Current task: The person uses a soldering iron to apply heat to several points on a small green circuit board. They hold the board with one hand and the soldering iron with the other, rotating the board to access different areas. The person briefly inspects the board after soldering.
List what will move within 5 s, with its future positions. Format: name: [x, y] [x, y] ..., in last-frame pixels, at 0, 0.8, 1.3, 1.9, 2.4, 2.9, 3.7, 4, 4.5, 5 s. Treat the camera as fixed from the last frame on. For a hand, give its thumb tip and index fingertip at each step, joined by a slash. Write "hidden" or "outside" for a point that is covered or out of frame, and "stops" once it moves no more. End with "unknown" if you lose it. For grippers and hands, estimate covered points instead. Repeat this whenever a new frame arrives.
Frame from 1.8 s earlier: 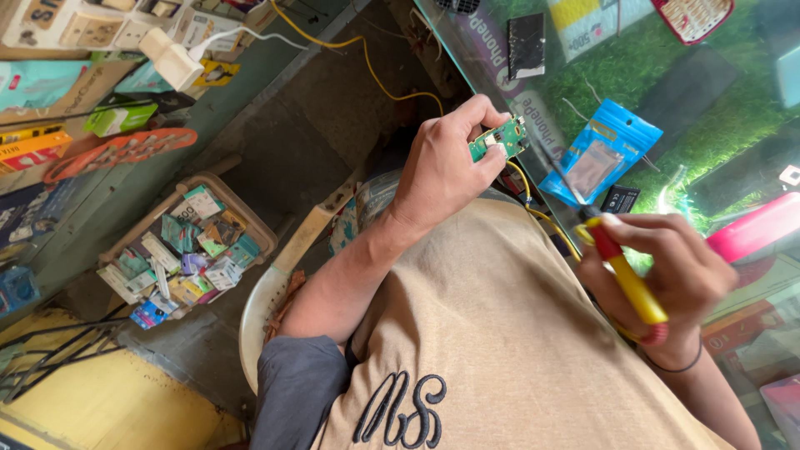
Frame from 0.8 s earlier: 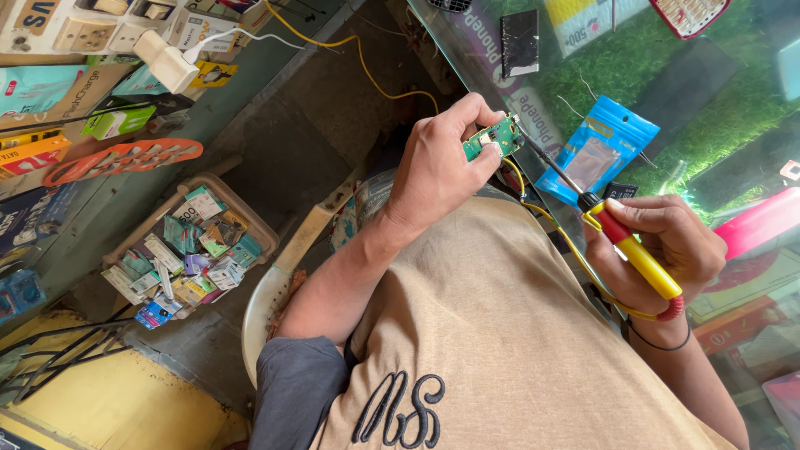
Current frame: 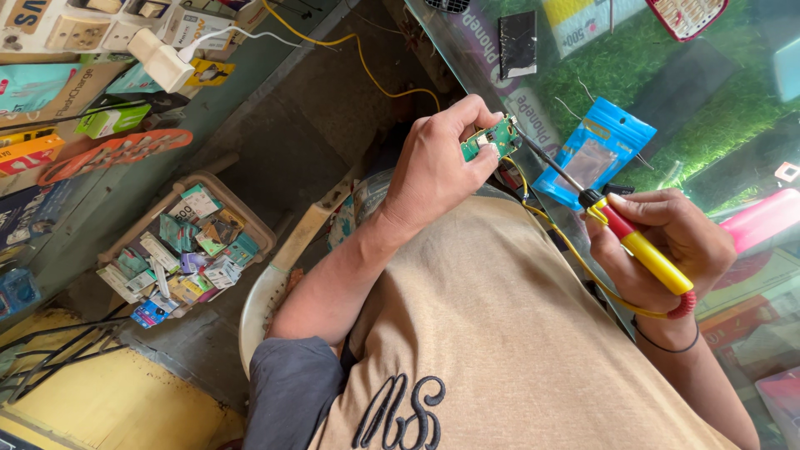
small green circuit board: [492, 140] [493, 140] [493, 140] [501, 133] [515, 127] [521, 125] stops
yellow and red soldering iron: [610, 216] [607, 218] [606, 219] [653, 218] [648, 208] [663, 191] [672, 126] stops
left hand: [492, 143]/[490, 123] [489, 146]/[487, 127] [493, 145]/[489, 125] [494, 141]/[502, 109] [492, 145]/[509, 113] [492, 146]/[511, 115] [495, 151]/[516, 119] stops
right hand: [598, 213]/[622, 207] [596, 218]/[619, 206] [591, 217]/[616, 205] [640, 213]/[664, 208] [639, 207]/[661, 197] [648, 191]/[670, 183] [650, 136]/[672, 106] [642, 132]/[675, 104] [641, 134]/[674, 103] [641, 135]/[667, 105]

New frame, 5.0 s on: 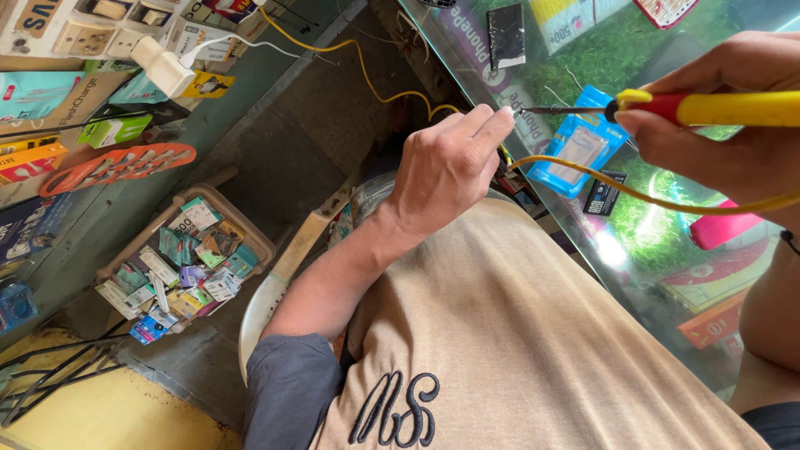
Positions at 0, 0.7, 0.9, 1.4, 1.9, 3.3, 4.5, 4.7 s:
yellow and red soldering iron: [655, 109] [685, 97] [671, 108] [666, 109] [656, 113] [652, 112] stops
right hand: [629, 118]/[653, 87] [664, 108]/[691, 86] [661, 113]/[685, 95] [652, 116]/[676, 96] [630, 122]/[657, 93] [620, 113]/[657, 95] [617, 121]/[646, 97] [618, 123]/[649, 101]

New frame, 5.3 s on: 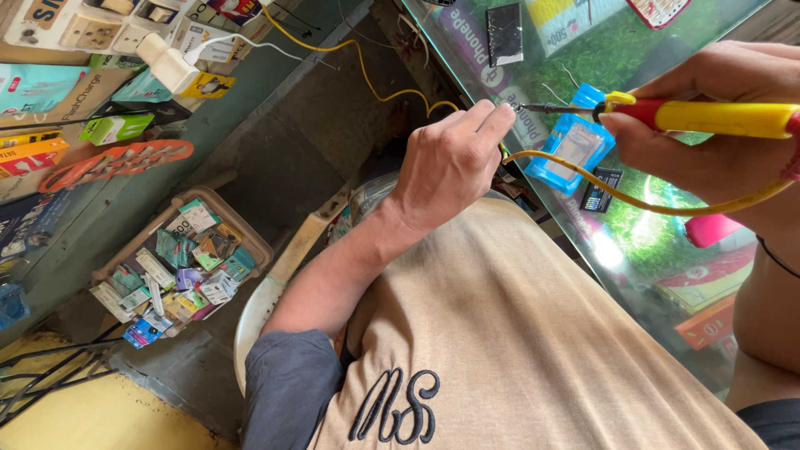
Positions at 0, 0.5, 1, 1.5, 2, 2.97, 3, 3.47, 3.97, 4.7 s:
small green circuit board: [515, 110] [506, 113] [497, 118] [500, 118] stops
yellow and red soldering iron: [641, 114] [638, 117] [632, 185] [583, 209] [577, 211] [561, 216] stops
left hand: [493, 137]/[508, 107] [489, 130]/[496, 111] [490, 127]/[488, 105] [491, 128]/[490, 103] [492, 129]/[492, 107] [494, 130]/[494, 112] stops
right hand: [608, 117]/[648, 98] [625, 124]/[651, 104] [624, 188]/[654, 170] [580, 200]/[596, 190] [568, 210]/[590, 194] [546, 226]/[570, 202] stops

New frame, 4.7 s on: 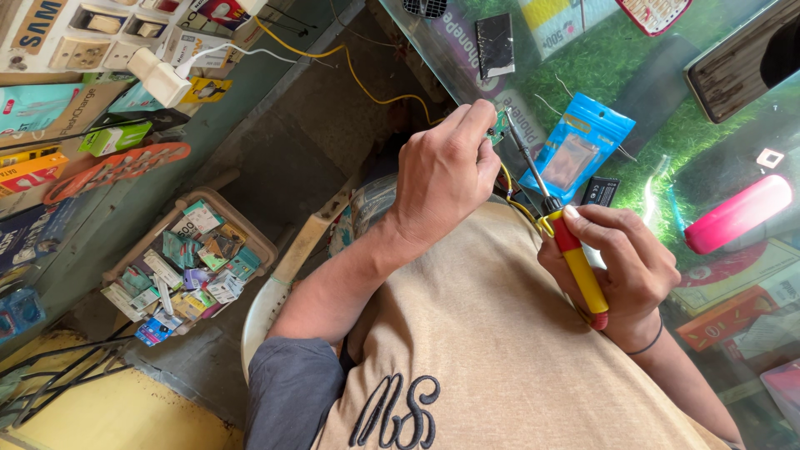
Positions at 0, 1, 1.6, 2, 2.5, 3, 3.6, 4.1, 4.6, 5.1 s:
small green circuit board: [498, 127] [491, 129] [480, 132] [479, 131] [477, 131] [471, 133] [468, 132] stops
yellow and red soldering iron: [559, 224] [603, 222] [579, 216] [575, 212] [570, 214] [566, 218] [557, 220] [573, 211] stops
left hand: [487, 140]/[486, 126] [487, 138]/[484, 115] [480, 135]/[474, 108] [482, 133]/[472, 115] [479, 133]/[468, 117] [472, 132]/[464, 123] [473, 133]/[465, 124] [469, 134]/[461, 123] stops
right hand: [545, 232]/[570, 213] [592, 220]/[622, 213] [575, 209]/[596, 205] [569, 205]/[592, 202] [562, 211]/[583, 201] [555, 217]/[577, 201] [552, 228]/[559, 206] [559, 212]/[583, 195] [551, 217]/[577, 198] [557, 212]/[583, 200]

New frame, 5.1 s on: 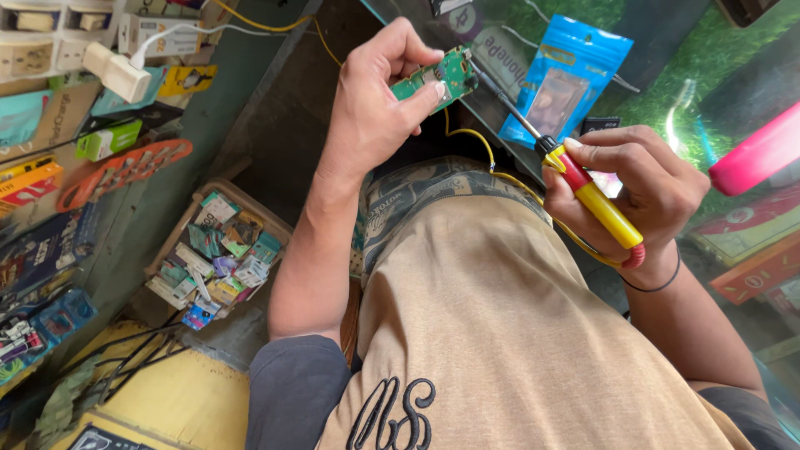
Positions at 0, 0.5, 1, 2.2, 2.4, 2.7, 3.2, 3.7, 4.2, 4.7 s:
small green circuit board: [436, 81] [431, 68] [431, 70] [429, 71] [430, 71] [430, 70] [431, 70] [427, 69] [419, 70] [420, 69]
yellow and red soldering iron: [562, 164] [548, 166] [529, 171] [531, 165] [535, 161] [530, 162] [535, 160] [528, 160] [518, 164] [515, 162]
left hand: [441, 83]/[429, 69] [433, 74]/[427, 50] [438, 68]/[426, 56] [435, 69]/[426, 65] [438, 69]/[421, 64] [439, 70]/[420, 62] [439, 71]/[430, 46] [435, 71]/[429, 43] [429, 71]/[421, 45] [427, 71]/[415, 54]
right hand: [550, 165]/[578, 147] [534, 169]/[567, 148] [510, 172]/[539, 157] [524, 170]/[550, 159] [527, 166]/[556, 158] [524, 171]/[550, 156] [520, 170]/[553, 154] [516, 169]/[545, 154] [513, 168]/[533, 147] [507, 173]/[528, 150]

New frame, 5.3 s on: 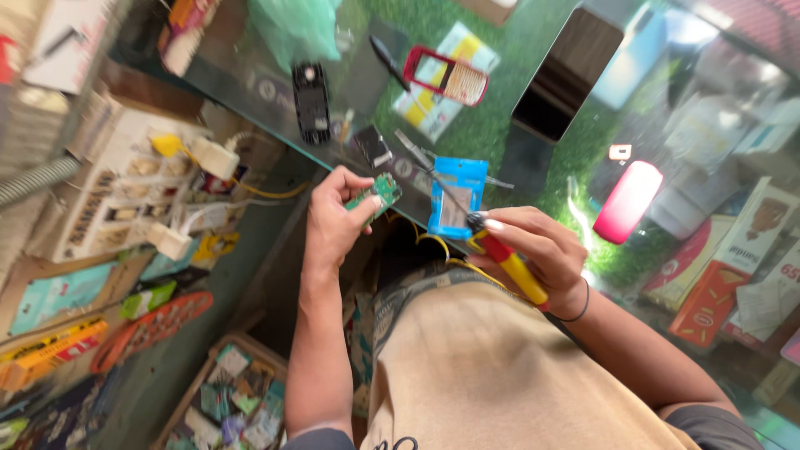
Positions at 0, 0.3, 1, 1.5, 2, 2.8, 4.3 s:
small green circuit board: [375, 196] [373, 194] [376, 189] [348, 151] [349, 140] [328, 118] [336, 115]
yellow and red soldering iron: [486, 236] [472, 190] [438, 178] [438, 179] [445, 170] [407, 137] [412, 163]
left hand: [378, 198]/[371, 188] [377, 197]/[370, 185] [380, 191]/[372, 178] [354, 154]/[338, 136] [358, 136]/[342, 119] [334, 115]/[320, 98] [340, 126]/[330, 111]
right hand: [470, 251]/[492, 221] [471, 227]/[459, 201] [449, 207]/[423, 184] [442, 199]/[434, 180] [448, 181]/[437, 168] [418, 151]/[415, 128] [418, 171]/[418, 157]

